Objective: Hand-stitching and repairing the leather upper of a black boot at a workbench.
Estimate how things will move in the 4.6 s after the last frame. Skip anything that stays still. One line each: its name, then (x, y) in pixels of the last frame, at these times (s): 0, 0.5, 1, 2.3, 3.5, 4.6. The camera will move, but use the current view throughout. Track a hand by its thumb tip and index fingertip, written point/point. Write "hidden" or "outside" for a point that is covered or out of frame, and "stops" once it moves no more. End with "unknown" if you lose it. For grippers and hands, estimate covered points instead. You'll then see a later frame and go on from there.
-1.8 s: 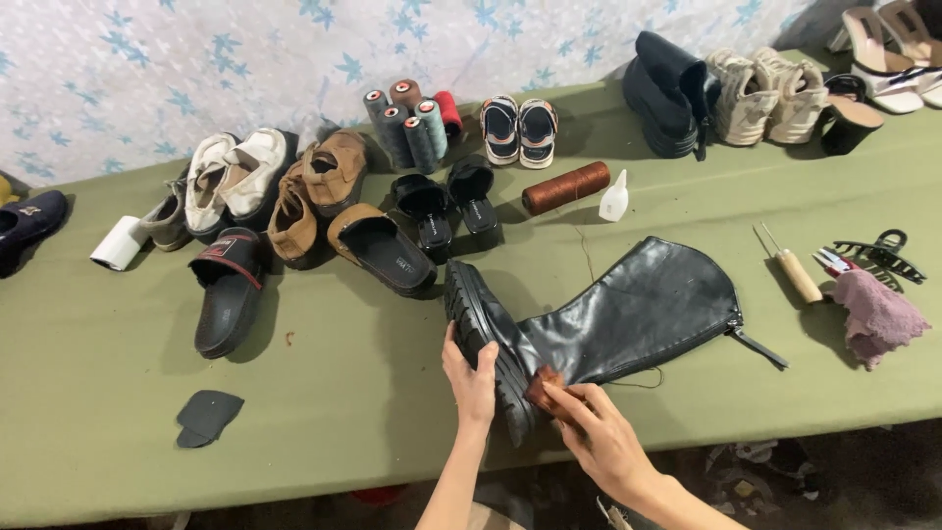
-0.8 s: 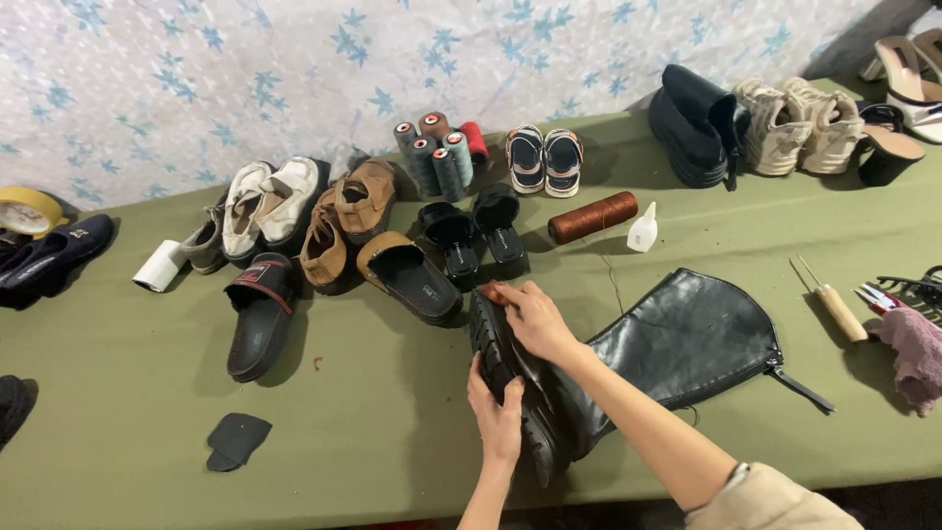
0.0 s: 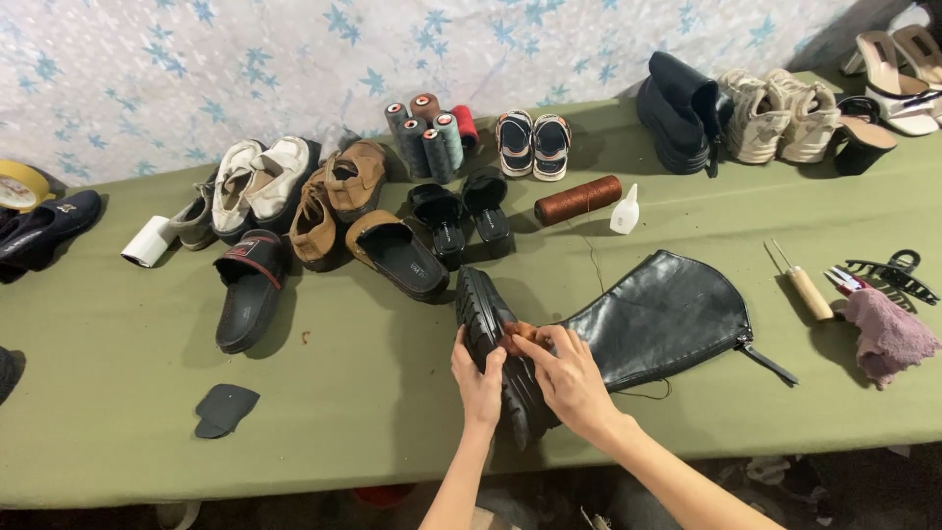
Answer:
small reddish-brown polishing sponge: (518, 337) (538, 366) (551, 388) (609, 386) (610, 313) (581, 312)
right hand: (539, 359)/(517, 338) (557, 391)/(536, 365) (572, 420)/(553, 390) (637, 409)/(619, 380) (624, 332)/(609, 307) (599, 329)/(579, 311)

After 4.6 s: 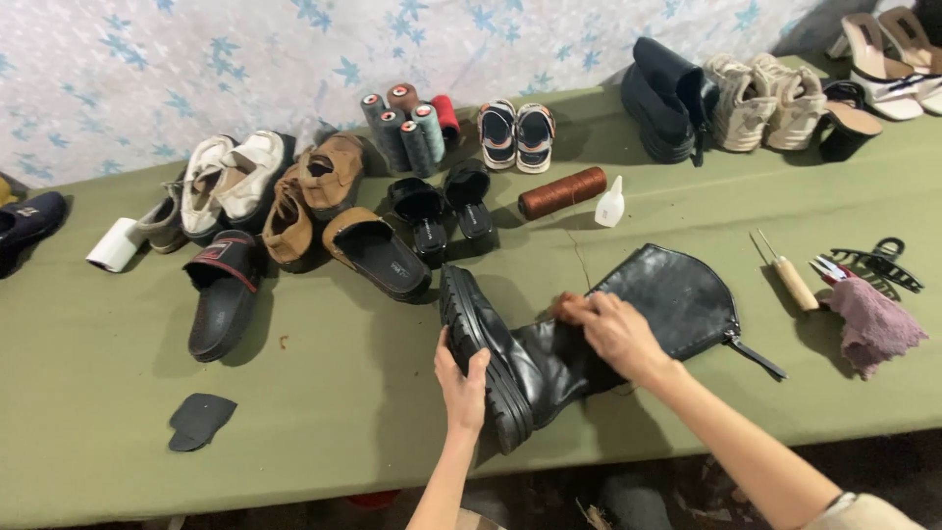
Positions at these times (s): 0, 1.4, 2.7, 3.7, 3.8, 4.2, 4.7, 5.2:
tall black leather boot: (578, 342) (584, 345) (569, 273) (571, 288) stops
small reddish-brown polishing sponge: (567, 308) (669, 255) (742, 222) (566, 312) (571, 309) (535, 287) (502, 329) (489, 306)
left hand: (488, 349)/(445, 328) (480, 319)/(421, 321) (498, 339)/(505, 337) (491, 338)/(438, 313) (492, 336)/(452, 316) (490, 323)/(463, 314) stops
right hand: (586, 324)/(565, 307) (651, 272)/(681, 249) (730, 233)/(726, 216) (558, 325)/(564, 302) (560, 323)/(565, 301) (521, 296)/(523, 270) (515, 338)/(501, 324) (501, 314)/(492, 311)

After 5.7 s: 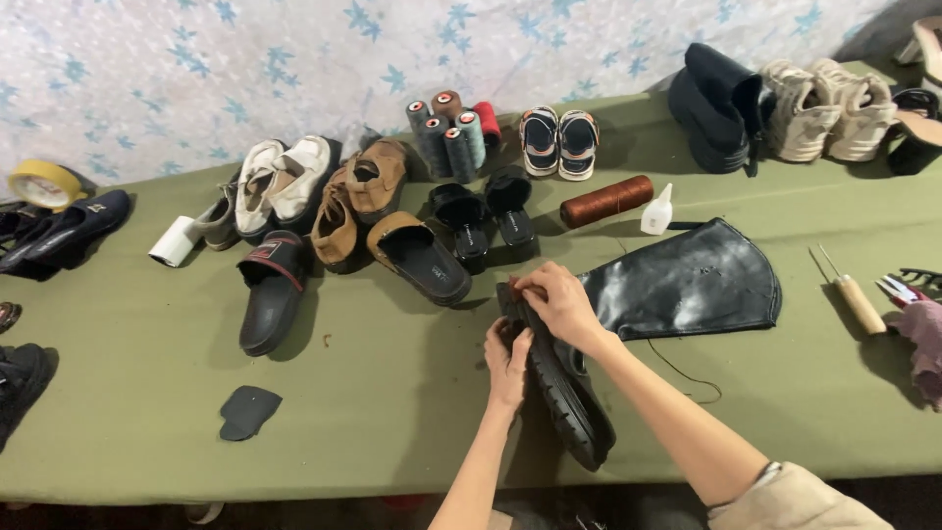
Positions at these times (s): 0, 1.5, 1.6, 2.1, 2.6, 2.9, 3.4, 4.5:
small reddish-brown polishing sponge: (514, 286) (566, 348) (575, 329) (599, 318) (581, 303) (539, 294) (556, 290) (736, 247)
right hand: (527, 293)/(521, 291) (576, 356)/(566, 349) (587, 332)/(583, 324) (608, 328)/(606, 316) (586, 314)/(584, 303) (545, 300)/(542, 292) (560, 297)/(558, 288) (731, 268)/(730, 251)

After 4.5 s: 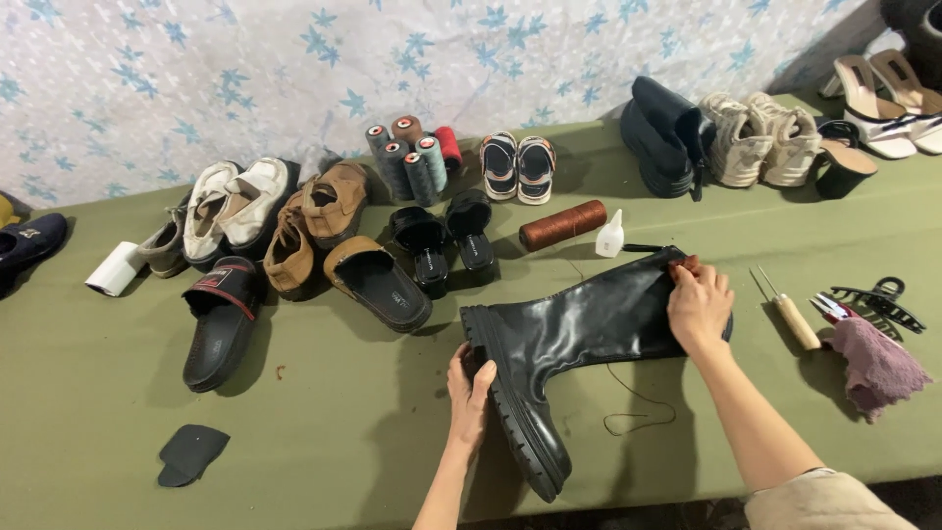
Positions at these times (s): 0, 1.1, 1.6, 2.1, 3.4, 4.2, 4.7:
small reddish-brown polishing sponge: (684, 266) (543, 322) (682, 280) (589, 309) (640, 334) (663, 321) (618, 315)
right hand: (681, 286)/(679, 270) (548, 345)/(531, 329) (679, 306)/(678, 285) (589, 343)/(582, 316) (614, 364)/(630, 334) (655, 352)/(658, 322) (614, 348)/(615, 319)

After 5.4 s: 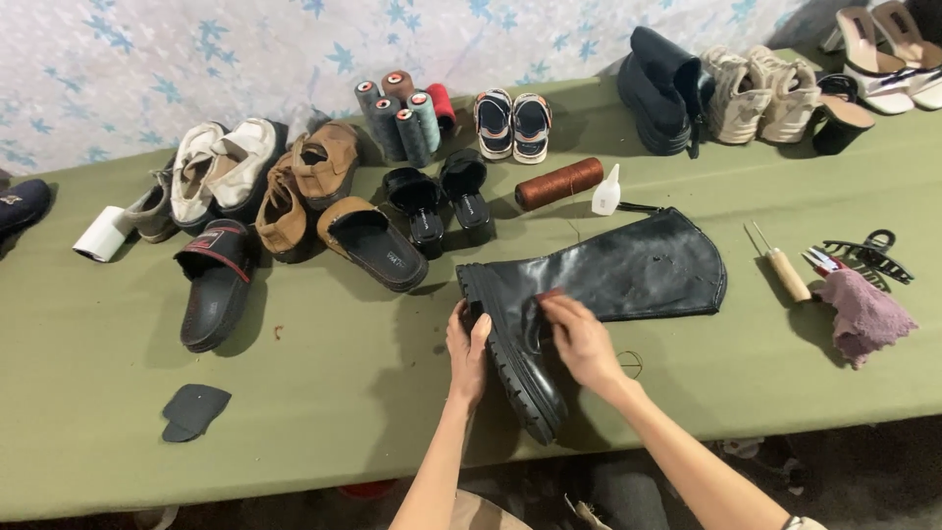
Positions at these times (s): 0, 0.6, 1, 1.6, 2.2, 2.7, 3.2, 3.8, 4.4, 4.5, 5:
small reddish-brown polishing sponge: (551, 297) (511, 286) (521, 321) (578, 309) (528, 339) (520, 333) (519, 317) (566, 305) (707, 278) (649, 281) (608, 277)
right hand: (557, 329)/(543, 306) (527, 317)/(505, 289) (542, 341)/(513, 319) (601, 330)/(576, 315) (553, 345)/(525, 339) (548, 349)/(520, 334) (542, 338)/(519, 323) (580, 323)/(565, 306) (708, 299)/(703, 280) (656, 294)/(642, 278) (619, 299)/(602, 281)

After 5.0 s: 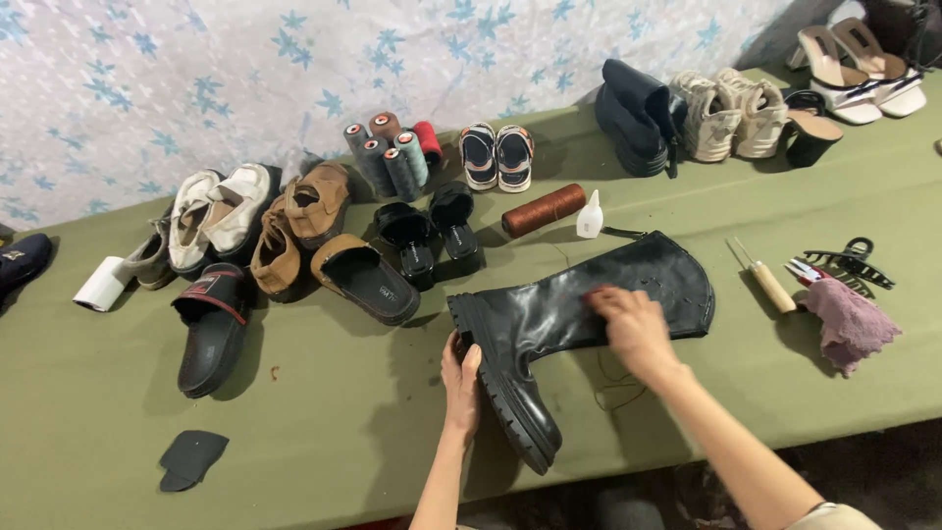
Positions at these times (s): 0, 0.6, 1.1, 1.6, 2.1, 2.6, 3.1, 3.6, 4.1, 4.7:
small reddish-brown polishing sponge: (598, 297) (510, 302) (661, 265) (567, 279) (640, 258) (533, 282) (487, 314) (454, 295) (469, 331) (485, 368)
left hand: (477, 349)/(456, 333) (474, 348)/(452, 333) (474, 349)/(454, 333) (472, 351)/(456, 331) (472, 351)/(455, 331) (473, 347)/(454, 332) (475, 348)/(455, 330) (473, 346)/(454, 330) (450, 343)/(451, 326) (465, 348)/(459, 331)
right hand: (610, 319)/(593, 302) (524, 332)/(505, 305) (667, 292)/(659, 266) (566, 309)/(559, 280) (612, 285)/(636, 257) (516, 312)/(520, 284) (499, 342)/(483, 317) (473, 308)/(455, 292) (498, 353)/(468, 337) (505, 392)/(486, 379)

